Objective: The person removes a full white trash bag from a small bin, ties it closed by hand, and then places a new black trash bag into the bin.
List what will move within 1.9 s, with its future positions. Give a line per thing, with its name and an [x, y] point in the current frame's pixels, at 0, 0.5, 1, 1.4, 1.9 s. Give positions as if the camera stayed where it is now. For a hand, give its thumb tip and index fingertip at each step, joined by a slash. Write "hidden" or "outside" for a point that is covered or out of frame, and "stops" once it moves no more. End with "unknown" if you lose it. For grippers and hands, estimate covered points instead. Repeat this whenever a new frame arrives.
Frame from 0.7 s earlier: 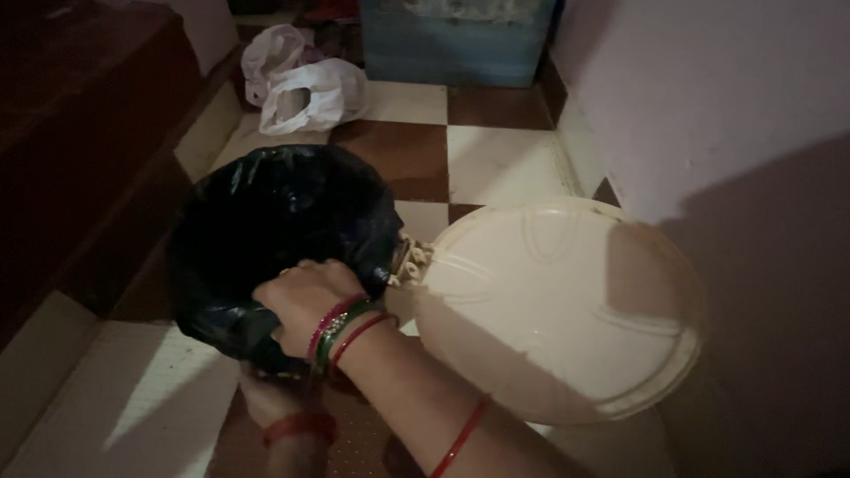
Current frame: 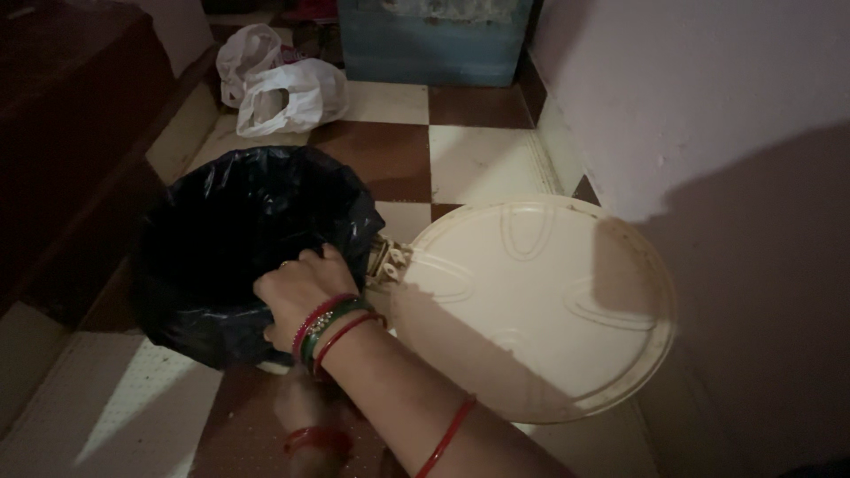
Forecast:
black trash bag: [255, 246] [272, 240] [273, 245] [275, 237] [291, 243]
small cream bin with hinged lid: [458, 289] [473, 288] [475, 285] [484, 262] [484, 247]
left hand: [308, 367]/[313, 361] [246, 361]/[262, 350] [274, 373]/[258, 377] [138, 327]/[146, 321] [198, 318]/[196, 307]
right hand: [281, 335]/[277, 307] [236, 359]/[251, 303] [239, 324]/[237, 319] [203, 348]/[240, 321] [217, 335]/[217, 311]

